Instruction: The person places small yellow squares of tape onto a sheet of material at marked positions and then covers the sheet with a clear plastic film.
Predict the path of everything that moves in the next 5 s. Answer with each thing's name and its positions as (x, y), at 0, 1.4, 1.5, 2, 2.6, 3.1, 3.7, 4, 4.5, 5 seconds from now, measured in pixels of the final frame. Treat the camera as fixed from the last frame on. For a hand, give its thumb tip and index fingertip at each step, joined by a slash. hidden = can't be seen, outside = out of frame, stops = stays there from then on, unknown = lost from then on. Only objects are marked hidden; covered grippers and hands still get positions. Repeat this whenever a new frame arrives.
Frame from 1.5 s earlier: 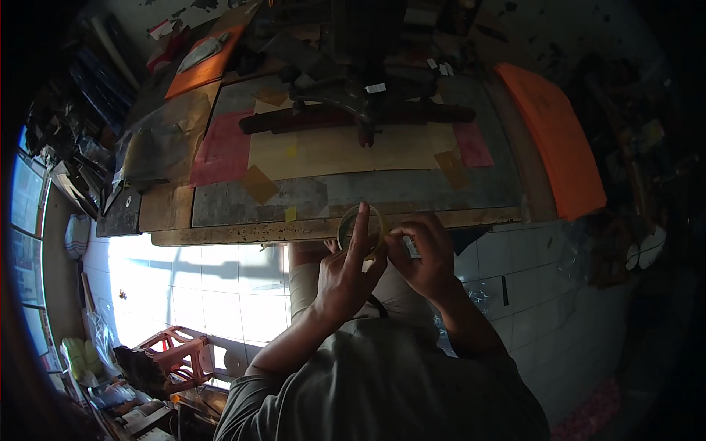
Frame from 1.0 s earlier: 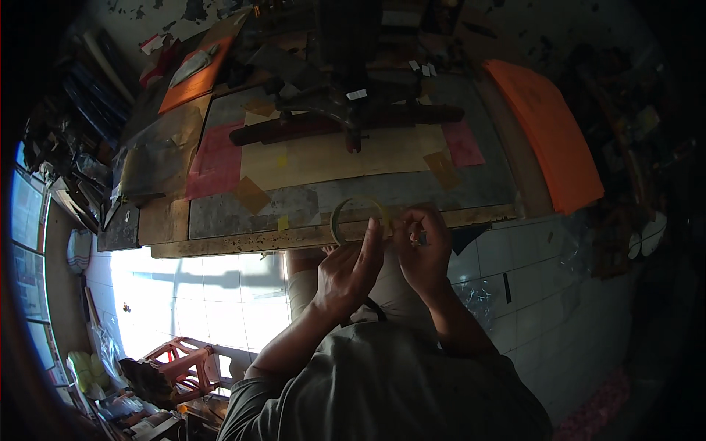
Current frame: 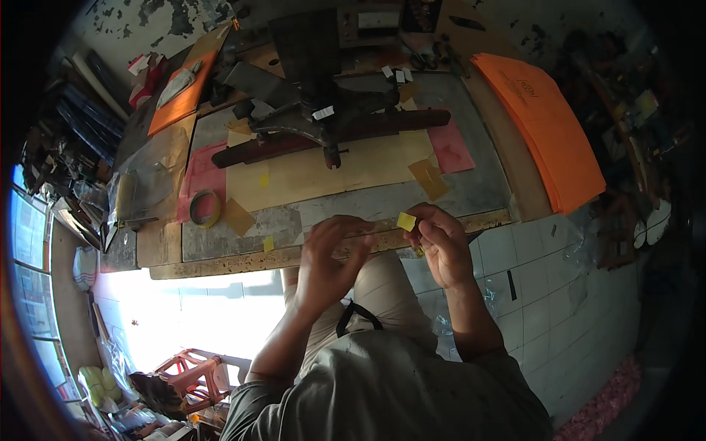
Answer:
small yellow tape square: (406, 222) (378, 101) (373, 103) (368, 118) (373, 128) (375, 128) (375, 131) (375, 128) (378, 129) (376, 134)
left hand: (364, 239)/(361, 229) (353, 255)/(337, 238) (353, 256)/(337, 241) (351, 262)/(332, 249) (347, 277)/(327, 262) (346, 285)/(325, 271) (345, 289)/(325, 277) (347, 292)/(326, 282) (336, 292)/(330, 278) (346, 289)/(326, 280)
right hand: (422, 222)/(407, 214) (387, 104)/(385, 101) (379, 105)/(377, 102) (374, 118)/(373, 117) (381, 124)/(374, 124) (383, 126)/(375, 124) (383, 128)/(369, 125) (381, 128)/(373, 122) (382, 130)/(379, 126) (384, 133)/(382, 130)

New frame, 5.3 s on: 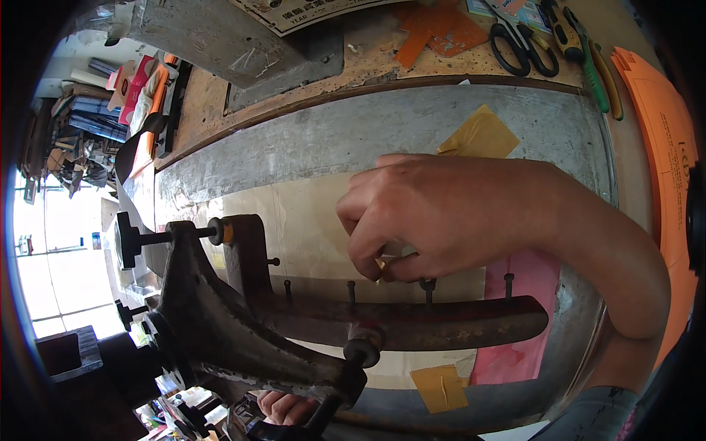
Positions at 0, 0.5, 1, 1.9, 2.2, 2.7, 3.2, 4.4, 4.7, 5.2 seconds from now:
left hand: (323, 415)/(302, 403) (318, 413)/(300, 404) (311, 410)/(295, 401) (319, 411)/(307, 405) (318, 409)/(309, 404) (323, 414)/(305, 404) (321, 412)/(304, 401) (322, 413)/(300, 394) (324, 412)/(311, 384) (344, 393)/(322, 376)
right hand: (394, 272)/(394, 267) (393, 266)/(392, 264) (395, 261)/(394, 260) (399, 259)/(401, 256) (399, 262)/(404, 257) (402, 270)/(395, 268) (395, 270)/(381, 264) (385, 266)/(386, 252) (370, 249)/(359, 225) (437, 113)/(415, 102)

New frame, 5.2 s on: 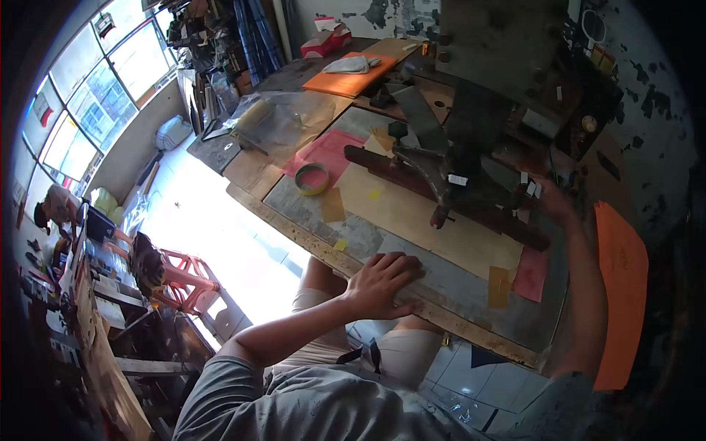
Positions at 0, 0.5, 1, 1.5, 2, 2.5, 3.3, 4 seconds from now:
clear plastic film piece: hidden hidden hidden hidden hidden (196, 298) (181, 297) (87, 295)
left hand: (416, 302)/(420, 274) (392, 310)/(398, 272) (371, 289)/(371, 261) (366, 281)/(369, 266) (335, 286)/(335, 278) (133, 292)/(135, 285) (135, 290)/(136, 287) (66, 302)/(64, 301)
right hand: (525, 191)/(518, 185) (500, 322)/(512, 305) (482, 334)/(502, 316) (479, 341)/(500, 320) (444, 361)/(483, 336) (401, 301)/(428, 278) (411, 294)/(413, 259) (408, 293)/(410, 260)

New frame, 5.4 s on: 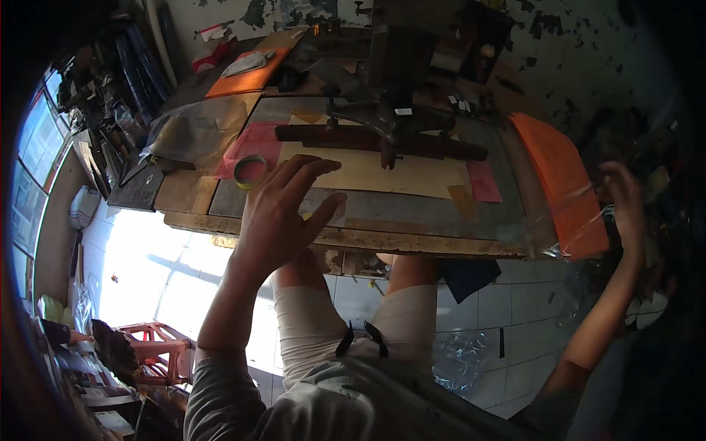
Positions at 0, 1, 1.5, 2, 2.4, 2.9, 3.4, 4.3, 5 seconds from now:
stack of translucent plastic sheets: hidden hidden hidden hidden hidden (61, 247) (176, 180) (204, 203) (359, 262)
left hand: (332, 205)/(330, 165) (77, 332)/(71, 330) unknown
right hand: (609, 176)/(604, 167) (538, 238)/(559, 232) (501, 242)/(494, 235) (503, 244)/(498, 237) (502, 244)/(497, 236) (507, 242)/(501, 234) (494, 243)/(489, 235) (487, 250)/(470, 247) (409, 314)/(417, 284)

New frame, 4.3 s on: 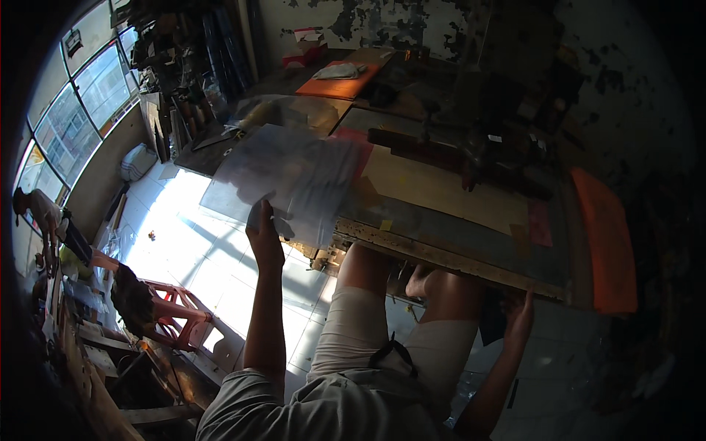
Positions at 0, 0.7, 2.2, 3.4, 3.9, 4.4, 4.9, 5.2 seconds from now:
stack of translucent plastic sheets: (287, 182) (438, 269) (280, 160) (286, 158) (289, 158) (291, 157) (296, 164) (296, 164)
clear plastic sheet: hidden hidden hidden hidden hidden hidden (291, 168) (257, 147)
left hand: (263, 202)/(271, 196) (378, 374)/(389, 303) (309, 233)/(311, 211) (311, 220)/(316, 209) (307, 222)/(313, 209) (306, 221)/(313, 211) (296, 198)/(297, 193) (184, 126)/(188, 118)
right hand: (532, 289)/(516, 285) (462, 327)/(472, 303) (324, 235)/(336, 182) (335, 239)/(342, 191) unknown

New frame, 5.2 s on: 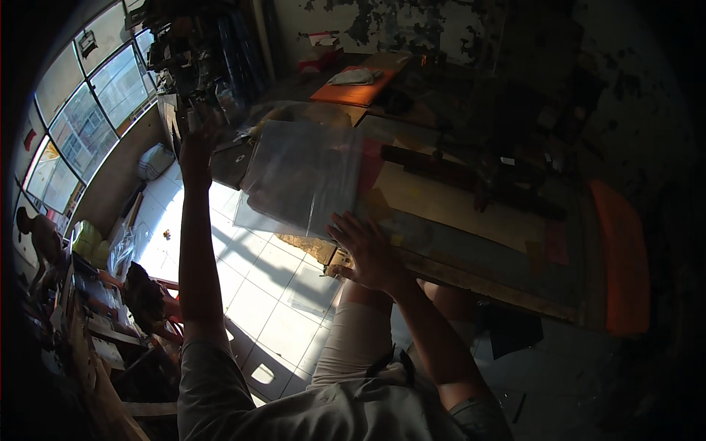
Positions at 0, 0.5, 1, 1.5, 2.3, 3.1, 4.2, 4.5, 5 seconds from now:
clear plastic sheet: (270, 160) (346, 181) (450, 302) (454, 289) (444, 277) (444, 284) (438, 282) stops
left hand: (198, 138)/(201, 129) (354, 217)/(380, 202) (419, 314)/(432, 281) (445, 276)/(453, 243) (425, 246)/(428, 216) (420, 245)/(426, 216) (390, 248)/(400, 225) (396, 257)/(405, 236) (394, 257)/(405, 237)
right hand: (330, 271)/(327, 227) (450, 240)/(408, 211) (496, 333)/(503, 315) (504, 311)/(517, 295) (488, 282)/(505, 257) stops

